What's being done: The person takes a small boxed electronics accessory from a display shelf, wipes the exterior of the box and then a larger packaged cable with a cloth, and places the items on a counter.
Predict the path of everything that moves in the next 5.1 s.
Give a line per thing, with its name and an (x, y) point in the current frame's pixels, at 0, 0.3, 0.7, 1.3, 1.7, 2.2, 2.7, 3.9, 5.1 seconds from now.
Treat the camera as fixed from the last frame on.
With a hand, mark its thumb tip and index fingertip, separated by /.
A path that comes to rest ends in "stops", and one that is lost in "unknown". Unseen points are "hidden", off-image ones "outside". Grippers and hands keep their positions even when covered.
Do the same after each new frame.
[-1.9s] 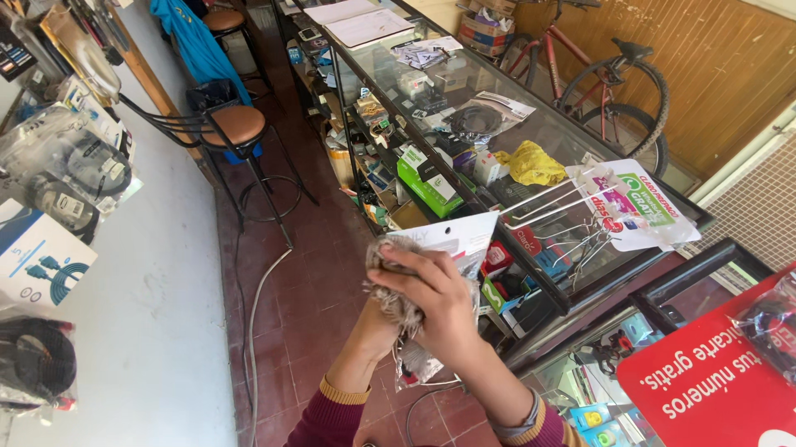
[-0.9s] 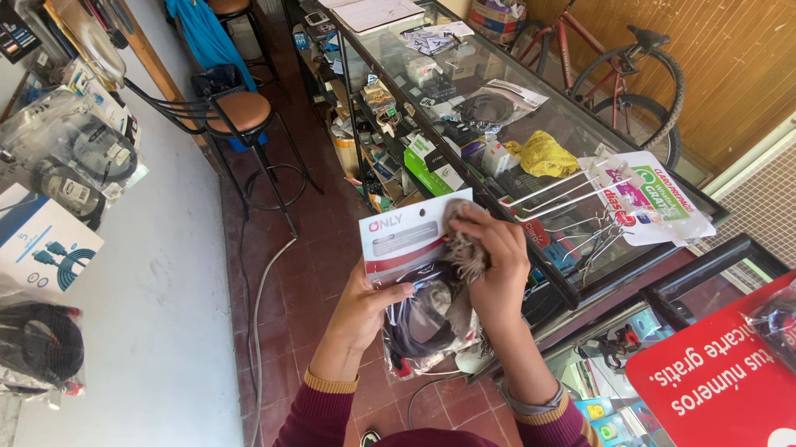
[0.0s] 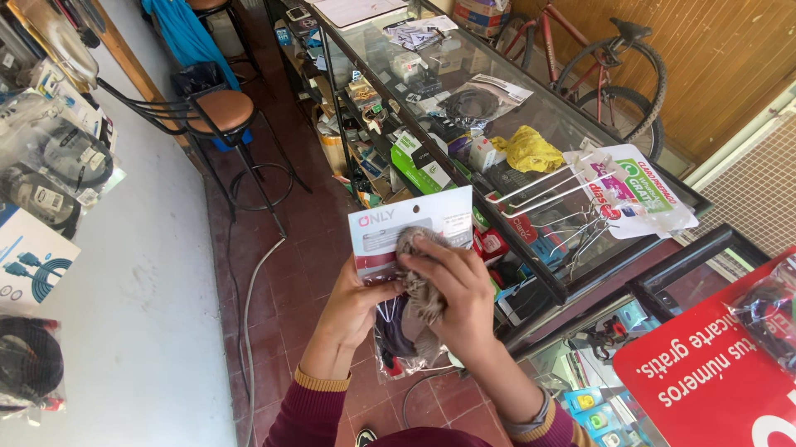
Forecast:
ONLY black cable in clear bag with white and red header: (415, 281) (419, 298) (429, 294) (424, 252) (430, 242) (430, 243) (434, 230) (396, 236) (394, 224)
gray-brown fringed cloth: (422, 279) (491, 272) (504, 310) (497, 261) (433, 261) (453, 256) (435, 272) (485, 301) (409, 295)
left hand: (407, 292)/(395, 244) (401, 288)/(370, 207) (415, 285)/(406, 232) (415, 291)/(403, 266) (425, 287)/(425, 263) (425, 283)/(421, 262) (430, 275)/(426, 244) (374, 255)/(384, 231) (419, 257)/(414, 238)
right hand: (411, 270)/(410, 250) (486, 244)/(492, 215) (470, 302)/(479, 272) (481, 254)/(502, 218) (426, 251)/(427, 234) (455, 245)/(457, 226) (429, 262)/(435, 236) (476, 293)/(491, 271) (421, 300)/(406, 267)

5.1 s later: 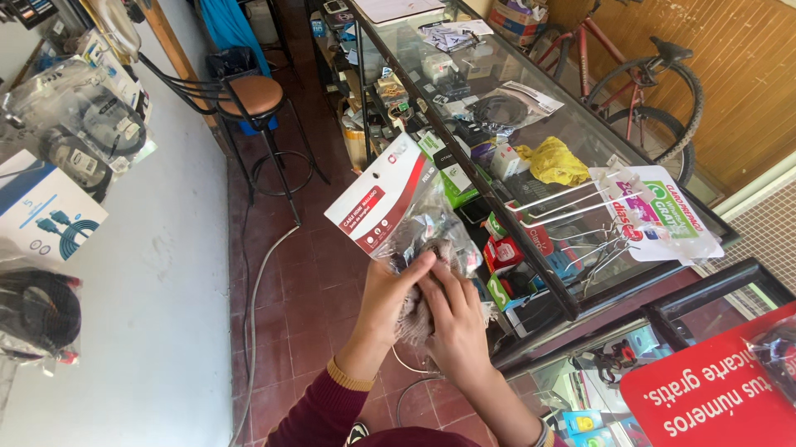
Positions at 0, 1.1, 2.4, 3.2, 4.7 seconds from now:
ONLY black cable in clear bag with white and red header: (413, 223) (412, 254) (451, 261) (423, 272) (423, 226)
gray-brown fringed cloth: (420, 296) (482, 256) (380, 274) (435, 258) (401, 290)
left hand: (435, 259)/(431, 240) (410, 282)/(401, 247) (412, 309)/(416, 307) (431, 292)/(432, 265) (392, 233)/(404, 225)
right hand: (431, 302)/(420, 268) (482, 245)/(491, 210) (370, 295)/(375, 248) (425, 250)/(432, 221) (380, 302)/(394, 262)

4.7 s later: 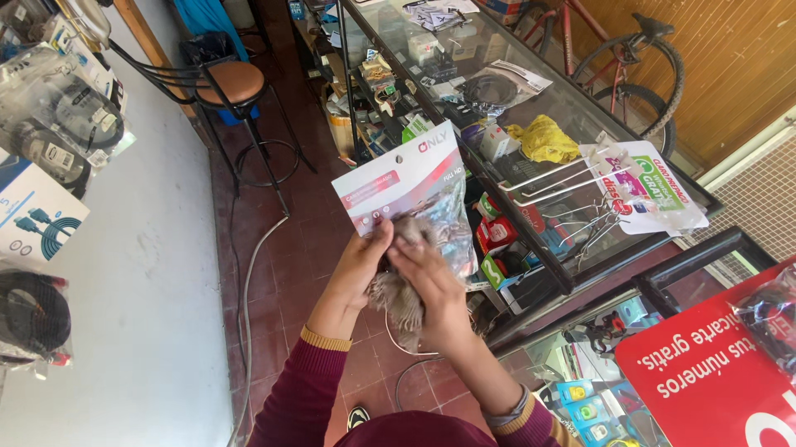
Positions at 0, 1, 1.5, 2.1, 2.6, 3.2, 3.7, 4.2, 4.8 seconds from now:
ONLY black cable in clear bag with white and red header: (420, 211) (419, 218) (417, 219) (398, 200) (372, 202) (397, 221) (657, 289) outside outside
gray-brown fringed cloth: (403, 276) (408, 263) (406, 270) (415, 280) (461, 293) (483, 297) (542, 346) (741, 370) (736, 359)
left hand: (389, 219)/(400, 211) (381, 207)/(410, 209) (374, 212)/(385, 210) (354, 190)/(375, 174) (312, 195)/(359, 177) (349, 206)/(386, 187) (472, 293)/(503, 237) (539, 315)/(567, 313) (538, 315)/(558, 317)
right hand: (382, 289)/(394, 248) (402, 270)/(399, 243) (406, 270)/(407, 239) (404, 288)/(402, 266) (469, 295)/(468, 262) (464, 273)/(460, 237) (600, 332)/(616, 321) outside/(758, 341) (723, 395)/(713, 373)

